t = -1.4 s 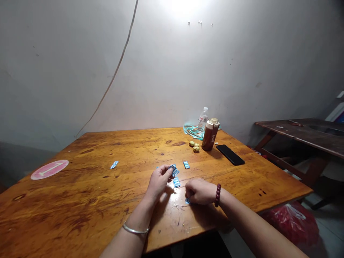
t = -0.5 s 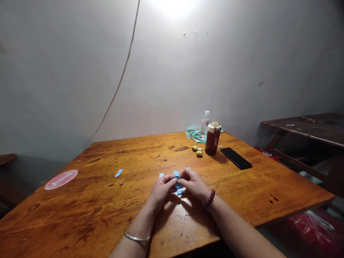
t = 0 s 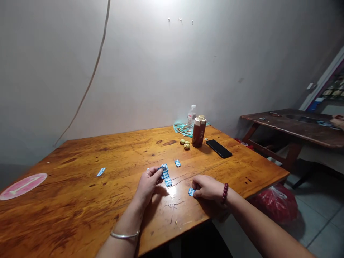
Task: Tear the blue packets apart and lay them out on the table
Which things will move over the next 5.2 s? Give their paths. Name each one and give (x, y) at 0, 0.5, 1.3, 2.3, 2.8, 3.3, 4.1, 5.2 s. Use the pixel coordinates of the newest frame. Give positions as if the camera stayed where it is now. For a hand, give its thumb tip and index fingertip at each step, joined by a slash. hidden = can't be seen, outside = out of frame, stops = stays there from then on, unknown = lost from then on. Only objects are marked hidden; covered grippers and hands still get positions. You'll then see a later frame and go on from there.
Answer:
left hand: (163, 170)/(165, 171) (162, 168)/(163, 171) (157, 166)/(160, 167) (159, 168)/(161, 164) (159, 168)/(162, 165) (159, 168)/(163, 167) (158, 168)/(162, 169) (157, 166)/(160, 170)
right hand: (195, 195)/(196, 191) (175, 175)/(178, 174) (159, 165)/(162, 169) (160, 169)/(162, 169) (163, 169)/(161, 169) (162, 170)/(161, 169) (166, 165)/(166, 165) (163, 169)/(161, 167)

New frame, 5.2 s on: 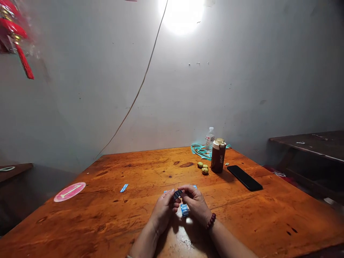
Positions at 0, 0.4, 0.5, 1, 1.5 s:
small stack of blue packets: (178, 194) (179, 194) (183, 192) (203, 202) (201, 205)
left hand: (176, 188)/(179, 193) (178, 189)/(181, 194) (181, 191)/(183, 196) (169, 184)/(171, 184) (178, 190)/(180, 191)
right hand: (182, 192)/(179, 190) (183, 191)/(182, 193) (184, 190)/(184, 192) (200, 194)/(200, 196) (203, 201)/(199, 201)

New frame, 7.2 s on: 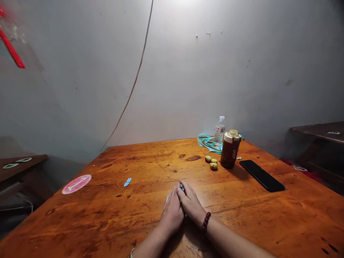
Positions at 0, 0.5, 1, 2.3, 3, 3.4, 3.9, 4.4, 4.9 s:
pile of blue packets: (182, 191) (183, 209) (182, 204) (183, 207) (186, 204) (186, 208) (188, 209) (187, 205) (188, 206)
left hand: (182, 196)/(180, 184) (180, 195)/(181, 182) (177, 221)/(180, 193) (180, 200)/(182, 195) (178, 195)/(181, 194) (180, 202)/(182, 201) (183, 206)/(184, 200) (175, 196)/(176, 200) (174, 192)/(176, 192)
right hand: (181, 188)/(180, 181) (184, 189)/(179, 185) (190, 209)/(187, 202) (185, 197)/(184, 193) (191, 184)/(193, 194) (189, 195)/(186, 193) (189, 199)/(188, 196) (192, 189)/(189, 196) (197, 183)/(196, 185)

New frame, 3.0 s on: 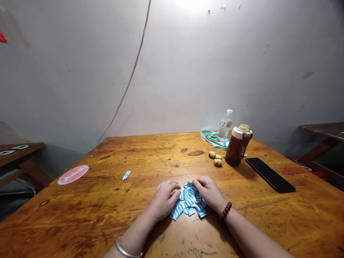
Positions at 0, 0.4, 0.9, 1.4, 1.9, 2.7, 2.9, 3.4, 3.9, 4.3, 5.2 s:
pile of blue packets: (189, 201) (189, 205) (190, 206) (189, 203) (191, 203) (189, 206) (188, 207) (188, 207) (187, 208) (189, 212) (186, 213)
left hand: (180, 191)/(183, 190) (182, 199)/(184, 198) (185, 203)/(186, 197) (177, 192)/(178, 197) (176, 189)/(177, 188) (177, 190)/(179, 194) (177, 190)/(179, 194) (181, 200)/(178, 194) (181, 198)/(179, 196) (184, 203)/(184, 203) (182, 195)/(184, 198)
right hand: (195, 180)/(196, 191) (192, 192)/(189, 189) (192, 196)/(190, 193) (195, 186)/(191, 193) (201, 180)/(199, 182) (195, 202)/(194, 204) (197, 196)/(190, 198) (196, 194)/(193, 194) (201, 204)/(200, 201) (196, 190)/(195, 192) (199, 198)/(197, 200)

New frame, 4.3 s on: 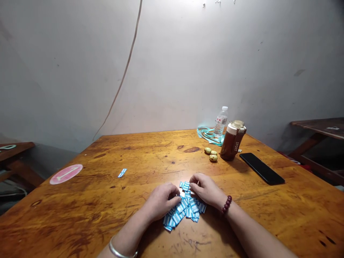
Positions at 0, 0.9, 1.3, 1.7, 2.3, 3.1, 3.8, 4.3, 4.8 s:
pile of blue packets: (184, 206) (182, 207) (180, 212) (180, 212) (187, 209) (189, 208) (188, 207) (189, 212) (189, 212)
left hand: (180, 198)/(180, 198) (178, 190)/(179, 193) (174, 191)/(176, 193) (169, 186)/(170, 192) (171, 189)/(173, 194) (171, 192)/(173, 194) (174, 188)/(175, 193) stops
right hand: (191, 185)/(191, 187) (194, 192)/(193, 194) (190, 191)/(183, 194) (171, 239)/(167, 212) (182, 195)/(178, 192) (189, 185)/(190, 191) (187, 183)/(190, 192) (186, 190)/(182, 191) (185, 188)/(179, 188)

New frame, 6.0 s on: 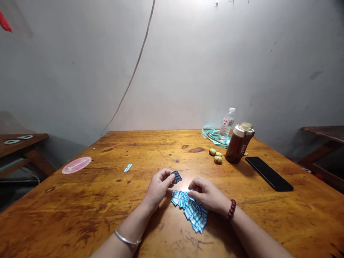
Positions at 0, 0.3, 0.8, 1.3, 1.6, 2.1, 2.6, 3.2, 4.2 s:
small bunch of blue packets: (176, 177) (176, 177) (176, 180) (178, 182) (181, 185) (186, 186) (184, 187) (177, 180) (184, 184)
left hand: (175, 175)/(176, 178) (175, 175)/(175, 178) (178, 178)/(177, 179) (180, 179)/(177, 182) (183, 182)/(180, 184) (188, 189)/(187, 189) (187, 189)/(186, 190) (180, 180)/(178, 182) (185, 184)/(184, 187)
right hand: (190, 193)/(189, 192) (191, 203)/(188, 201) (190, 183)/(188, 189) (191, 182)/(191, 187) (187, 185)/(190, 188) (186, 184)/(192, 187) (187, 185)/(187, 186) (191, 202)/(187, 195) (185, 186)/(191, 190)

